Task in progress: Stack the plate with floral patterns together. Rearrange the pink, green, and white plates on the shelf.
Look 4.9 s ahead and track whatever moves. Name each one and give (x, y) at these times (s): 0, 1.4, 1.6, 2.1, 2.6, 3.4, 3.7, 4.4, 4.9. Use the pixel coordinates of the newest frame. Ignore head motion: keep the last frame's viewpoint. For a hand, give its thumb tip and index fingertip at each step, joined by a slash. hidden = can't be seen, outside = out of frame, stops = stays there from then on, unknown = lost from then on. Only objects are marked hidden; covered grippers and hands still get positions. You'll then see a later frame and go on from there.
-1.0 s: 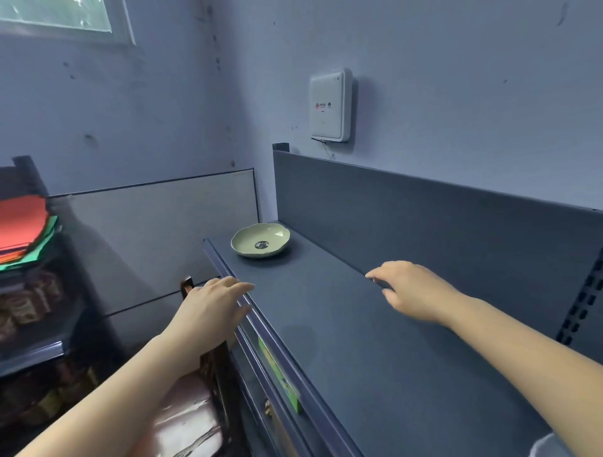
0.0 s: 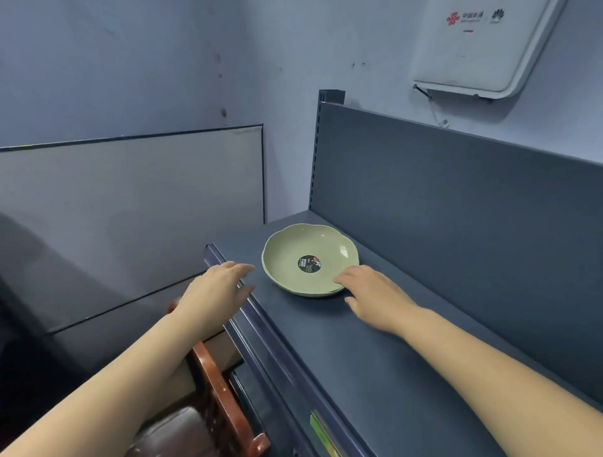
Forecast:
green scalloped plate: (310, 257) (383, 283) (431, 293) outside hidden hidden hidden hidden hidden
green scalloped plate: hidden (375, 289) (385, 291) (551, 338) outside hidden hidden hidden hidden
left hand: (255, 279)/(254, 261) (328, 287)/(335, 287) (355, 274)/(354, 271) (507, 357)/(496, 339) unknown
right hand: (348, 292)/(334, 277) (449, 287)/(448, 288) (514, 293)/(511, 296) outside unknown

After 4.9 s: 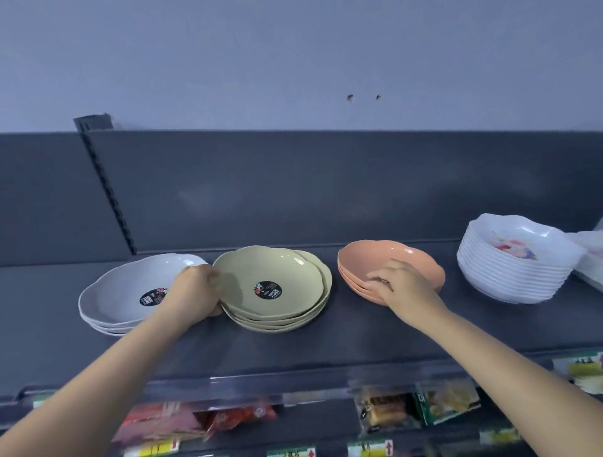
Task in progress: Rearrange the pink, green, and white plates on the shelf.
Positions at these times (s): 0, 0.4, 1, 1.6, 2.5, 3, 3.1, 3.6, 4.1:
green scalloped plate: (268, 283) (272, 282) (273, 282) (273, 281) (271, 279) (281, 280) stops
stack of pink plates: (390, 269) (387, 266) (384, 266) (384, 265) (386, 278) (394, 280) stops
left hand: (214, 281)/(221, 278) (221, 290)/(216, 307) (296, 321)/(275, 325) (297, 317)/(278, 321) (291, 326)/(294, 318) (292, 320)/(288, 291) (260, 307)/(255, 281) (118, 328)/(125, 327) (130, 336)/(131, 327)
right hand: (368, 277)/(365, 273) (392, 285)/(376, 285) (399, 286)/(384, 286) (399, 295)/(380, 283) (408, 310)/(393, 305) (374, 316)/(369, 280) (338, 300)/(337, 266) (240, 319)/(241, 298) (256, 327)/(260, 323)

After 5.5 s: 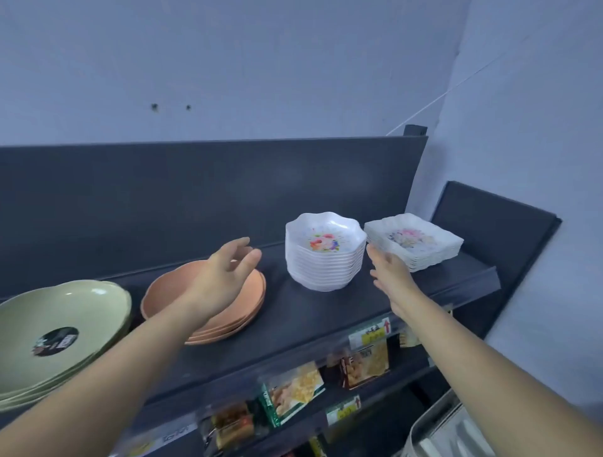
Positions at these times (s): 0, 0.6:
left hand: (257, 250)/(250, 237) (293, 238)/(303, 238)
right hand: (366, 242)/(365, 262) (359, 232)/(344, 242)

